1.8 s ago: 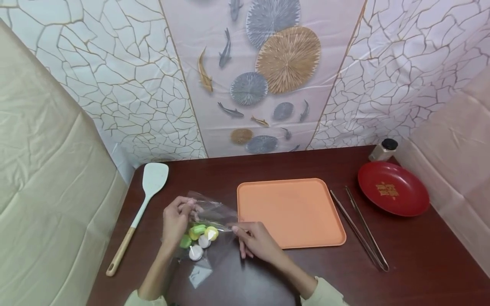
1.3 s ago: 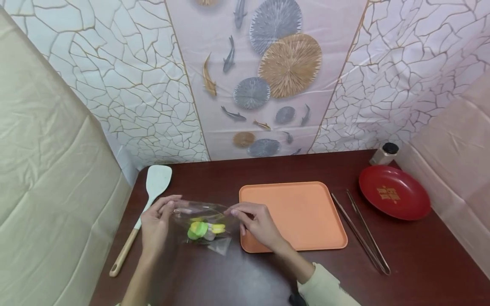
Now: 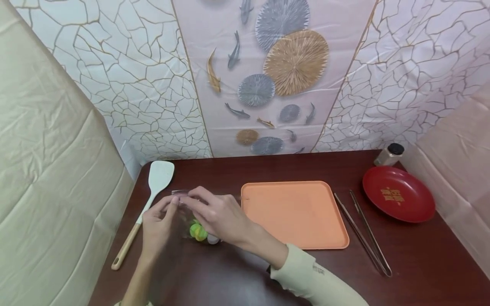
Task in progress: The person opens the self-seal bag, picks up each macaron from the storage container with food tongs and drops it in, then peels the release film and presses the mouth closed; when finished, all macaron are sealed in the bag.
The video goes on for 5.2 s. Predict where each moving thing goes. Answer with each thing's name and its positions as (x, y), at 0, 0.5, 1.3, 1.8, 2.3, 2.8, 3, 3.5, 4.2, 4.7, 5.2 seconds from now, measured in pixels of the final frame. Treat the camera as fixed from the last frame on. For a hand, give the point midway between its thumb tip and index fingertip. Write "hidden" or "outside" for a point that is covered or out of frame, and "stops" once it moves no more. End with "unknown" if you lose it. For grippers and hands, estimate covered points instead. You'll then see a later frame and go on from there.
thin clear release film strip: hidden hidden hidden (186, 197) (192, 196) (215, 192) (224, 191) (249, 194) (276, 196) (283, 202) (351, 227)
right hand: (192, 202) (186, 199) (189, 202) (192, 198) (203, 191) (233, 186) (244, 187) (274, 189) (316, 188) (330, 195) (366, 224)

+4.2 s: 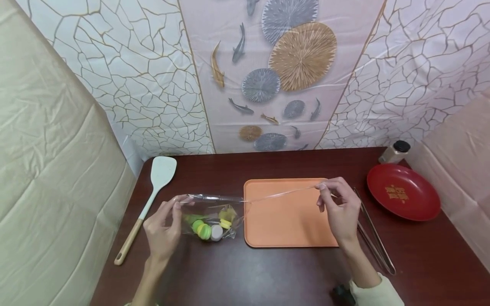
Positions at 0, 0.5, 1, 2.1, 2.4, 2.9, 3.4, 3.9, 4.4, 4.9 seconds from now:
thin clear release film strip: (281, 194) (288, 200) (357, 226) (371, 224) (367, 226) (365, 227) (363, 228) stops
right hand: (321, 186) (336, 193) (371, 223) (371, 209) (361, 203) (362, 196) (311, 190) (238, 201) stops

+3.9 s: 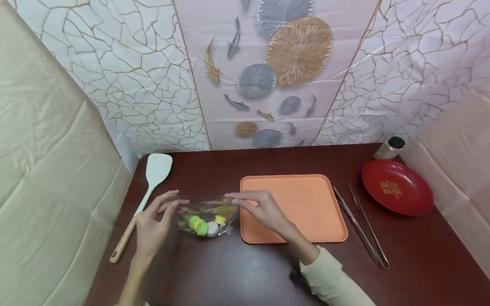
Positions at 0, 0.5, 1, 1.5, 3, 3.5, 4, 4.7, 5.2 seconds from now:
clear self-seal bag of macarons: (206, 218) (205, 215) (205, 217) (206, 216) (204, 221) (203, 219) (203, 221) (201, 235) (203, 222)
left hand: (185, 197) (181, 194) (179, 200) (179, 206) (184, 199) (180, 198) (181, 199) (177, 212) (192, 193)
right hand: (234, 198) (234, 197) (233, 198) (234, 200) (197, 210) (219, 208) (233, 207) (230, 207) (233, 187)

